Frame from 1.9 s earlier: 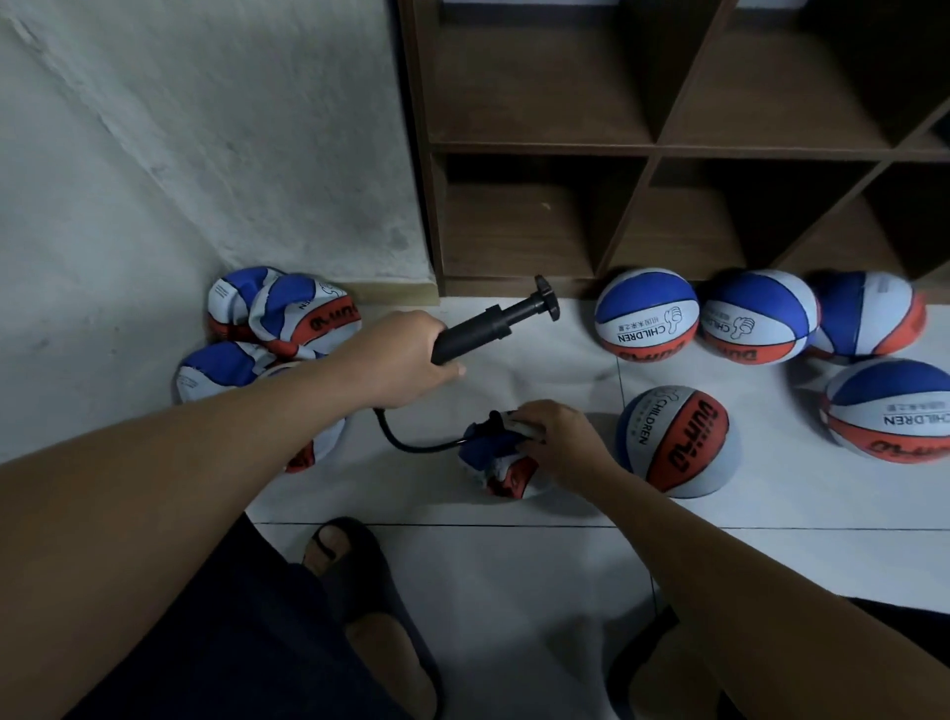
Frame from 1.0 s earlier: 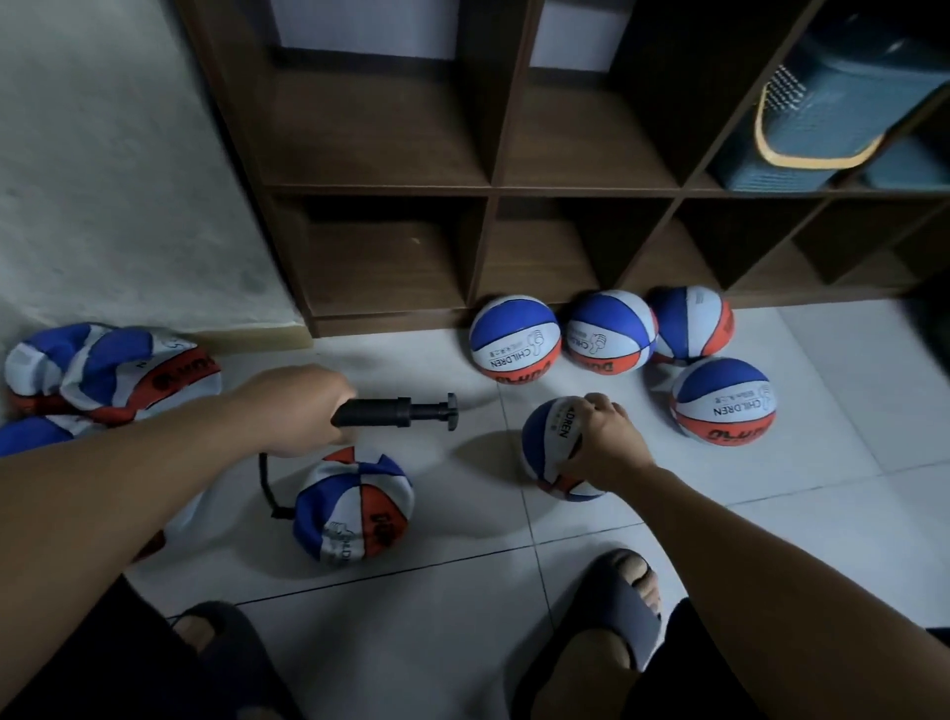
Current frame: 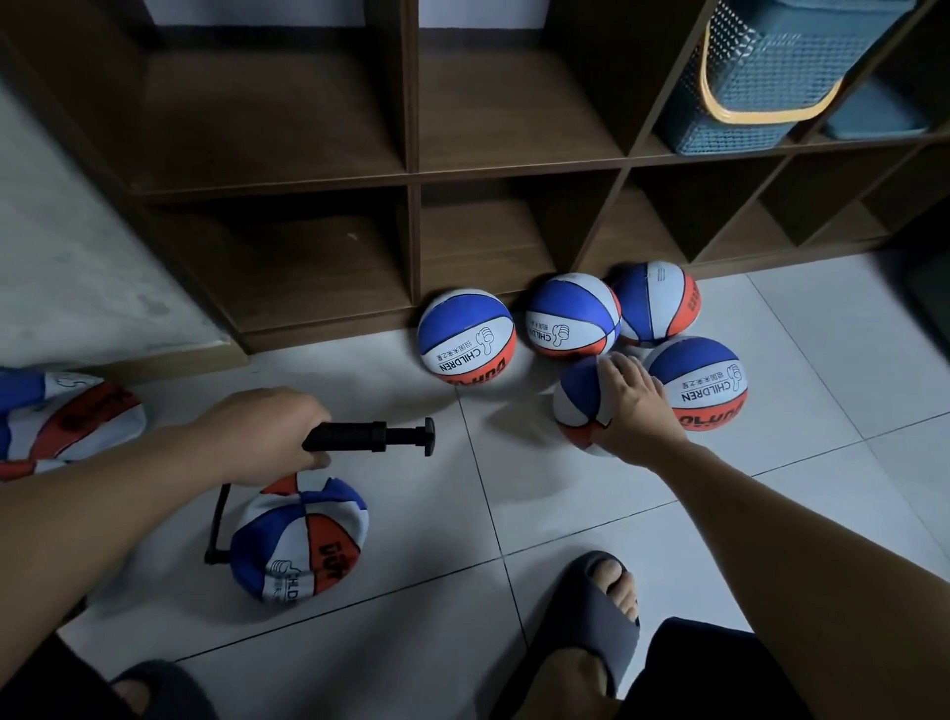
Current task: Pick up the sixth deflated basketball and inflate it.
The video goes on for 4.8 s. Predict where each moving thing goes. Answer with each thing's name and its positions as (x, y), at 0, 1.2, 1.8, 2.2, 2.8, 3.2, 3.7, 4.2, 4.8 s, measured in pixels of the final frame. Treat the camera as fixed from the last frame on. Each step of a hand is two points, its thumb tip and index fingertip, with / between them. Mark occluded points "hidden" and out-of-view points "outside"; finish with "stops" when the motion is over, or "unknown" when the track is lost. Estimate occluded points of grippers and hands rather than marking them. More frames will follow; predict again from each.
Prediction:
black hand pump: (346, 436) (204, 499) (242, 495) (189, 476) (237, 489) (217, 484) (260, 497) (235, 485) (259, 487)
inflated red, white and blue basketball: (603, 404) (572, 431) stops
left hand: (327, 458)/(302, 455) (195, 528)/(153, 539) (236, 503)/(188, 522) (175, 492)/(132, 508) (221, 493)/(193, 509) (188, 496)/(146, 521) (228, 511)/(200, 525) (201, 497)/(165, 523) (235, 504)/(212, 510)
right hand: (576, 430)/(604, 360) (386, 417)/(394, 442) (310, 445)/(305, 480) (371, 402)/(376, 424) (270, 424)/(279, 469) (387, 432)/(391, 442) (327, 467)/(321, 489) (402, 400)/(400, 428) (321, 420)/(320, 466)

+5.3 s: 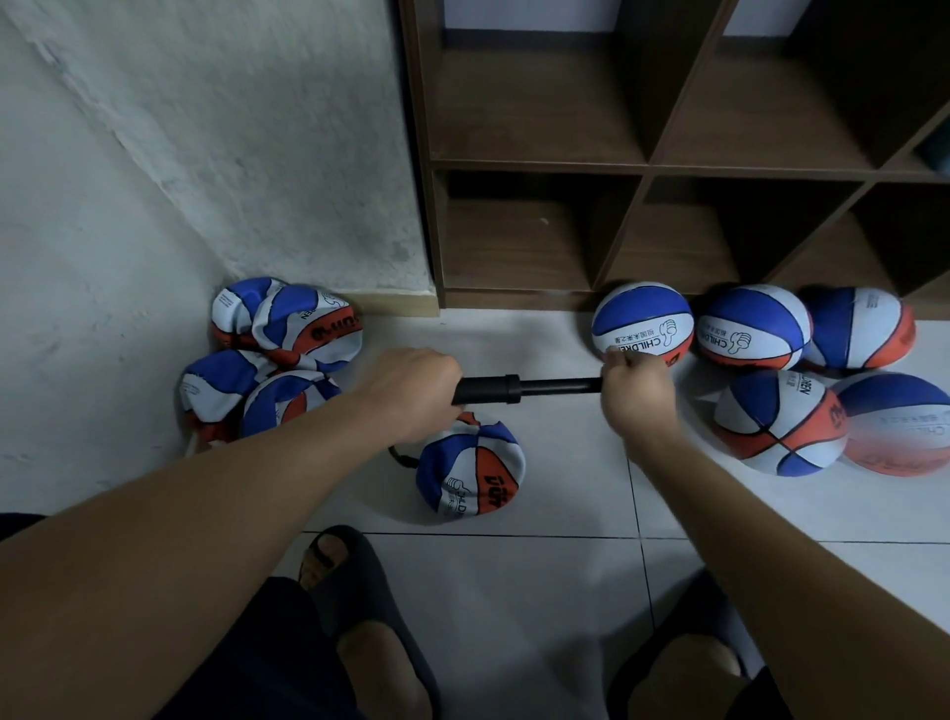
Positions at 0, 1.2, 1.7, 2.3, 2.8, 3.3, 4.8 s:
right hand: (614, 349)/(603, 375) (575, 346)/(564, 382) (580, 341)/(572, 377) (552, 350)/(544, 389) (599, 347)/(595, 371) (553, 355)/(547, 392) (596, 330)/(588, 358)

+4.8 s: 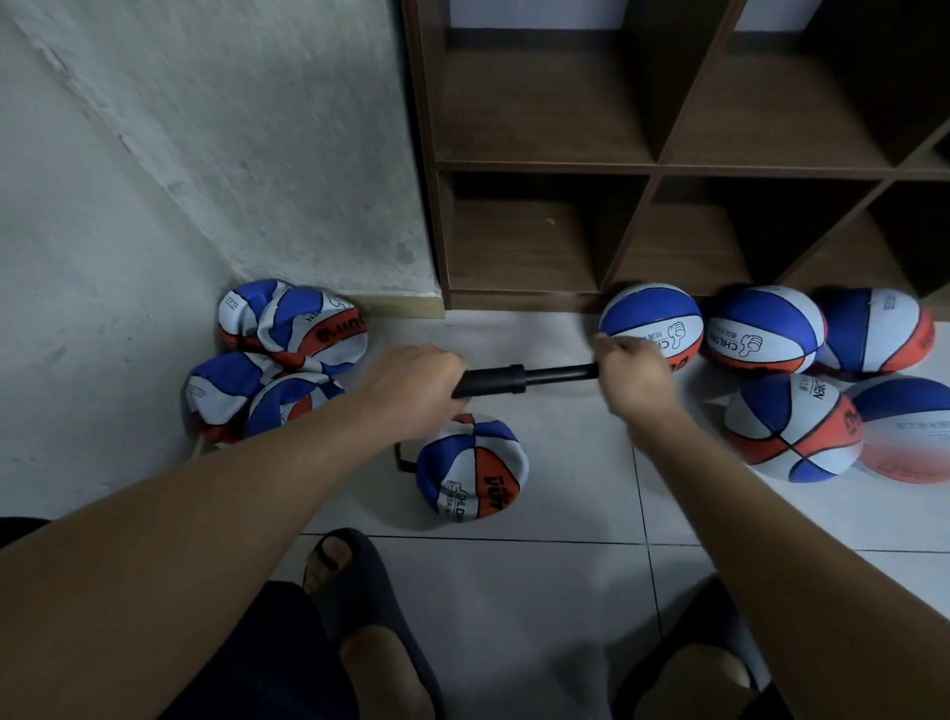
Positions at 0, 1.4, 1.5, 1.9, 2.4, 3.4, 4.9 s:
right hand: (602, 334)/(594, 363) (575, 352)/(560, 382) (559, 355)/(543, 387) (557, 351)/(550, 379) (578, 344)/(564, 371) (580, 345)/(570, 372) (546, 358)/(541, 394)

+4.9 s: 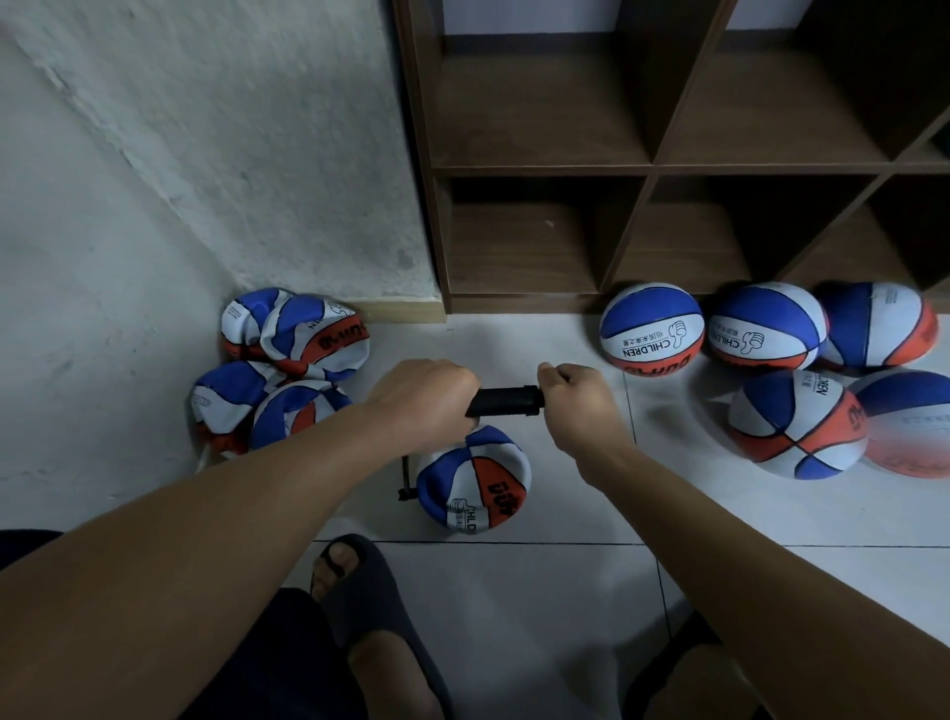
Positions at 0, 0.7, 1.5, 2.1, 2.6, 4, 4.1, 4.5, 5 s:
black hand pump: (496, 401) (499, 395) (495, 385) (501, 392) (485, 373) (495, 387) (496, 386) (469, 372) (495, 397)
left hand: (468, 411)/(461, 409) (469, 406)/(463, 404) (465, 395)/(459, 393) (470, 397)/(466, 397) (450, 385)/(441, 392) (464, 394)/(457, 398) (462, 392)/(455, 396) (436, 379)/(430, 387) (459, 405)/(456, 408)
right hand: (546, 361)/(543, 397) (555, 348)/(548, 384) (609, 341)/(600, 368) (555, 352)/(549, 388) (605, 329)/(592, 357) (550, 344)/(543, 379) (549, 343)/(541, 379) (606, 332)/(598, 357) (554, 354)/(541, 389)

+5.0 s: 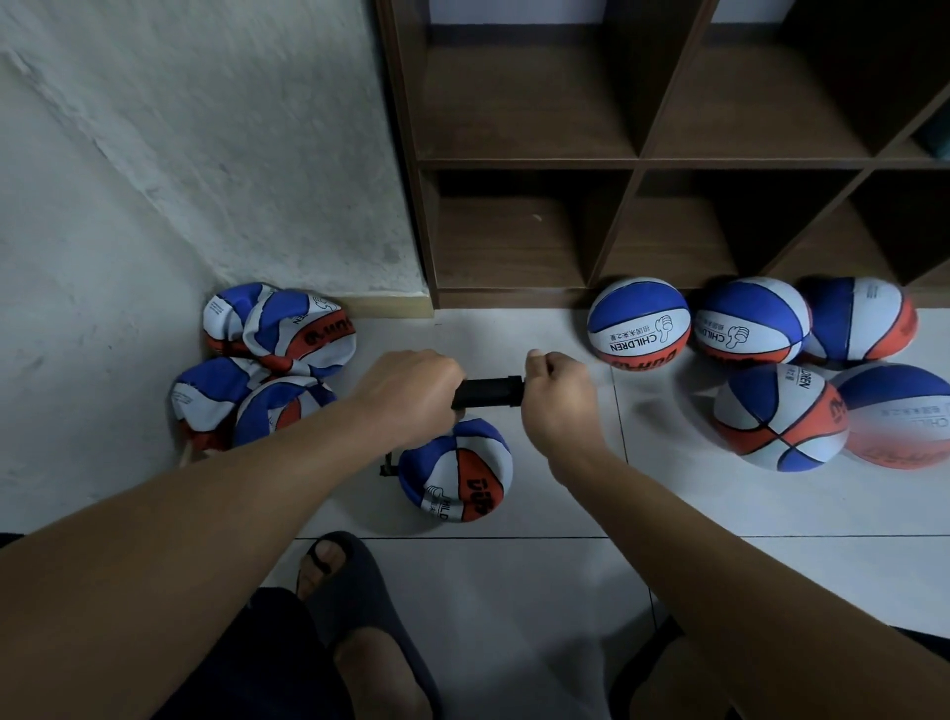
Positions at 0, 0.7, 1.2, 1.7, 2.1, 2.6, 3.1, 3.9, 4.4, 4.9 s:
black hand pump: (481, 392) (458, 382) (476, 394) (458, 385) (478, 395) (474, 381) (485, 379) (469, 373) (481, 382) (463, 366)
left hand: (445, 400)/(442, 403) (443, 388)/(419, 400) (451, 404)/(444, 405) (437, 393)/(419, 408) (448, 409)/(441, 410) (443, 390)/(432, 398) (451, 386)/(445, 390) (434, 381)/(428, 386) (451, 388)/(446, 387) (428, 375)/(420, 381)
right hand: (540, 348)/(527, 383) (600, 342)/(591, 359) (530, 350)/(522, 387) (608, 347)/(599, 365) (538, 352)/(529, 385) (560, 340)/(556, 374) (557, 334)/(548, 366) (591, 328)/(580, 353) (532, 338)/(526, 373) (609, 333)/(596, 347)

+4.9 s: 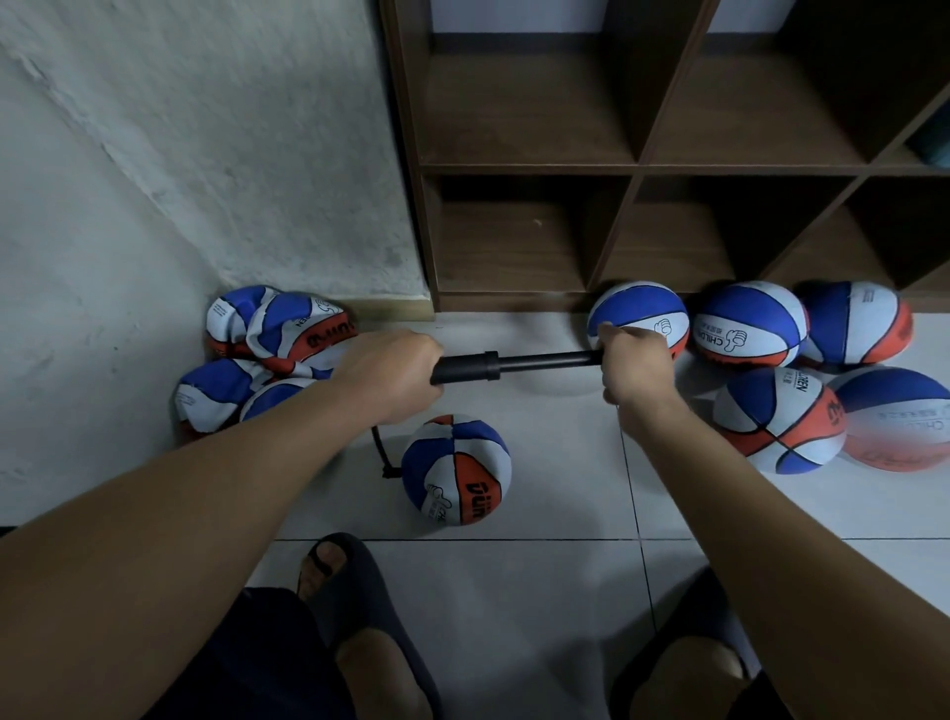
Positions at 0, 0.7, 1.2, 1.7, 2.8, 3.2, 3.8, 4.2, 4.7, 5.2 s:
black hand pump: (465, 368) (475, 380) (474, 380) (484, 373) (480, 388) (468, 376) (470, 389) (452, 374) (477, 391) (462, 377)
left hand: (430, 377)/(422, 383) (441, 384)/(435, 391) (433, 378)/(430, 386) (447, 377)/(443, 382) (443, 389)/(436, 394) (430, 381)/(424, 388) (440, 390)/(428, 398) (423, 378)/(410, 389) (442, 397)/(439, 400) (447, 382)/(421, 389)
right hand: (608, 335)/(596, 350) (540, 340)/(536, 373) (570, 349)/(559, 372) (533, 337)/(526, 364) (532, 354)/(524, 385) (590, 338)/(581, 357) (512, 353)/(509, 386) (588, 349)/(590, 365) (531, 349)/(523, 384) (606, 334)/(603, 362)

